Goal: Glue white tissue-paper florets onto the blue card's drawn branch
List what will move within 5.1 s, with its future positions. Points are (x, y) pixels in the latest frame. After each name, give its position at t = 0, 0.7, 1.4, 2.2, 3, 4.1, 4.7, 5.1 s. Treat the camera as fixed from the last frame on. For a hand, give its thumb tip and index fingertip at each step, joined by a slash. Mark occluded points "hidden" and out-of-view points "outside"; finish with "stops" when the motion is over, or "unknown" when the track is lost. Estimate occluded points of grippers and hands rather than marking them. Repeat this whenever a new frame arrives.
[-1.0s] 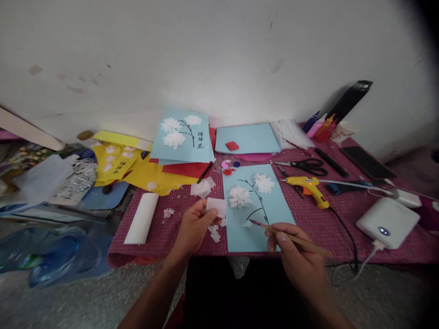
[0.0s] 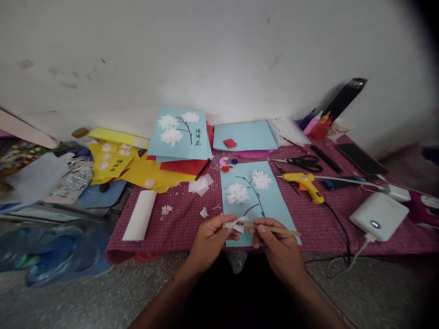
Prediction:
flat wooden stick tool: (271, 228) (270, 239) (271, 241) (269, 253) (291, 223) (285, 224) stops
white tissue-paper piece: (236, 225) (238, 236) (243, 248) (242, 258) (199, 218) stops
left hand: (234, 228)/(236, 217) (238, 235)/(245, 232) (243, 247)/(250, 252) (243, 262)/(251, 270) (198, 222)/(201, 212) (197, 188)/(200, 188) (195, 188)/(198, 189) (200, 189)/(200, 190)
right hand: (260, 227)/(254, 223) (257, 236)/(254, 243) (257, 245)/(254, 251) (253, 255)/(254, 265) (278, 218)/(279, 225) (274, 222)/(272, 230) stops

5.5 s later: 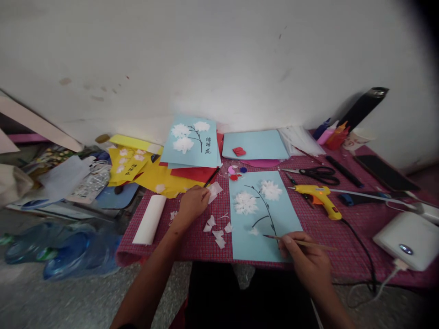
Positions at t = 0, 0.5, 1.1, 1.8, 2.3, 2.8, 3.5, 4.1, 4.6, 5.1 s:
flat wooden stick tool: (299, 242) (299, 242) (300, 243) (289, 252) (279, 247) (286, 252) (283, 259) (282, 256) (282, 256) (287, 258)
white tissue-paper piece: hidden (211, 192) (203, 189) (229, 223) (240, 232) (246, 242) (250, 254) (251, 257) (254, 258) (239, 256)
left hand: (208, 194)/(209, 198) (206, 194)/(208, 195) (199, 184)/(197, 185) (224, 215)/(223, 211) (233, 228)/(235, 220) (245, 246)/(244, 232) (248, 256)/(250, 248) (248, 260)/(255, 254) (247, 264)/(259, 255) (235, 259)/(242, 252)
right hand: (284, 237)/(282, 245) (284, 237)/(282, 245) (285, 238)/(282, 245) (273, 246)/(267, 247) (261, 241)/(259, 241) (266, 246)/(263, 246) (263, 257)/(259, 269) (263, 254)/(262, 267) (263, 257)/(261, 256) (272, 254)/(269, 263)

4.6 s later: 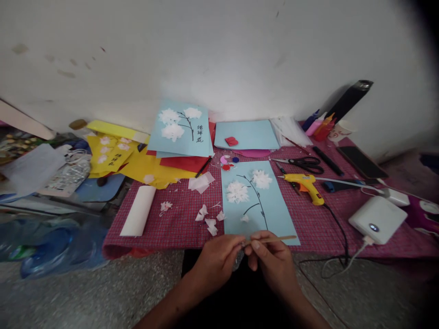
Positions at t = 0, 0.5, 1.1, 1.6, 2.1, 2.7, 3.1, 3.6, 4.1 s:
flat wooden stick tool: (271, 239) (276, 241) (291, 224) (289, 225) (297, 230) (269, 225) (269, 223) (268, 225) (269, 231)
white tissue-paper piece: (246, 243) (232, 242) (209, 211) stops
white tissue-paper piece: hidden hidden hidden (202, 184) (198, 186) (232, 219) (235, 223) (235, 227) (235, 232)
left hand: (239, 248)/(250, 240) (227, 245)/(234, 238) (195, 201)/(200, 197) (197, 184)/(200, 187) (197, 186)/(197, 188) (234, 215)/(233, 215) (237, 233)/(238, 217) (239, 232)/(238, 220) (237, 230)/(238, 226)
right hand: (254, 241)/(252, 240) (262, 238)/(259, 246) (274, 221)/(272, 226) (274, 222)/(271, 229) (277, 224)/(275, 224) (254, 221)/(251, 224) (255, 220)/(253, 222) (254, 222)/(253, 225) (250, 230)/(249, 229)

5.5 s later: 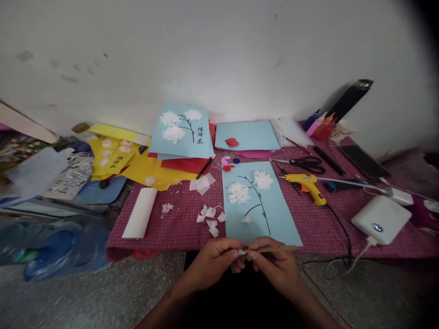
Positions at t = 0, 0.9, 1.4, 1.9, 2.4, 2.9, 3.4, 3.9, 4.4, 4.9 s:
flat wooden stick tool: (270, 249) (267, 247) (294, 218) (291, 217) (290, 218) (289, 217) (291, 223) (272, 222) (273, 226) (275, 232)
white tissue-paper piece: hidden hidden hidden hidden (206, 184) (200, 183) (220, 201) (237, 217) (240, 223) (238, 228)
left hand: (242, 253)/(248, 255) (237, 260)/(245, 265) (203, 226)/(210, 215) (196, 192)/(200, 186) (200, 184)/(203, 185) (194, 178)/(198, 178) (215, 201)/(213, 201) (231, 216)/(232, 216) (234, 225)/(234, 221) (235, 231)/(236, 228)
right hand: (251, 252)/(250, 256) (250, 249)/(247, 252) (279, 216)/(278, 220) (275, 215)/(272, 219) (275, 216)/(273, 219) (273, 215)/(272, 217) (278, 222)/(270, 215) (262, 220)/(256, 215) (258, 225)/(250, 222) (262, 230)/(253, 226)

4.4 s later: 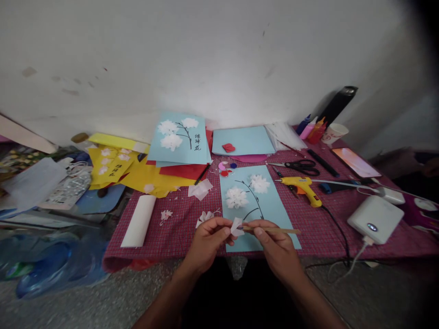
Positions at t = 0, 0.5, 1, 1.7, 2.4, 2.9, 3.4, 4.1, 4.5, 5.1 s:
flat wooden stick tool: (270, 229) (272, 235) (272, 233) (270, 240) (272, 247) (272, 252) (264, 249) (284, 234) (292, 221) (291, 222)
white tissue-paper piece: (237, 228) (236, 233) (236, 235) (237, 239) (239, 247) (242, 256) (239, 258) (209, 232) stops
left hand: (232, 229)/(232, 226) (233, 235)/(234, 233) (233, 236)/(233, 232) (237, 237)/(236, 237) (240, 247)/(243, 250) (242, 255)/(245, 258) (236, 260)/(243, 256) (204, 243)/(211, 235) (186, 229)/(196, 219) (207, 190)/(208, 189)
right hand: (255, 229)/(248, 226) (259, 234)/(251, 230) (259, 233)/(251, 230) (254, 243)/(244, 239) (255, 250)/(252, 250) (255, 257)/(253, 258) (252, 248)/(248, 249) (269, 230)/(268, 236) (276, 217)/(276, 220) (276, 217)/(275, 222)

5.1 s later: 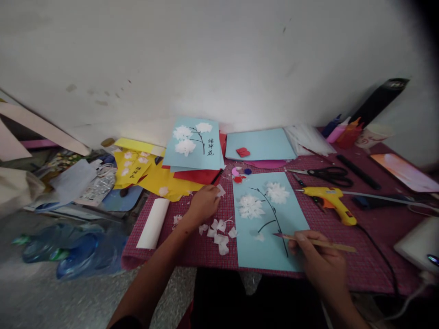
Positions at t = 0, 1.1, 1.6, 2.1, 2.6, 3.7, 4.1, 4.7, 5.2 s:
flat wooden stick tool: (316, 242) (313, 262) (290, 261) (291, 263) (292, 265) (286, 271) (281, 267) (295, 257) (280, 255)
white tissue-paper piece: (219, 191) (234, 224) (248, 242) (250, 251) (255, 262) (255, 277) (256, 279) (257, 259) (246, 257)
left hand: (219, 197)/(220, 195) (237, 227)/(235, 221) (249, 246)/(248, 234) (247, 250)/(250, 243) (253, 261)/(261, 257) (254, 280)/(263, 280) (249, 288)/(258, 275) (218, 261)/(227, 252) (245, 266)/(246, 252)
right hand: (297, 234)/(296, 240) (293, 254)/(286, 246) (272, 254)/(267, 247) (272, 257)/(267, 252) (271, 259)/(267, 269) (268, 269)/(266, 269) (266, 266)/(264, 269) (286, 255)/(281, 257) (274, 253)/(269, 254)

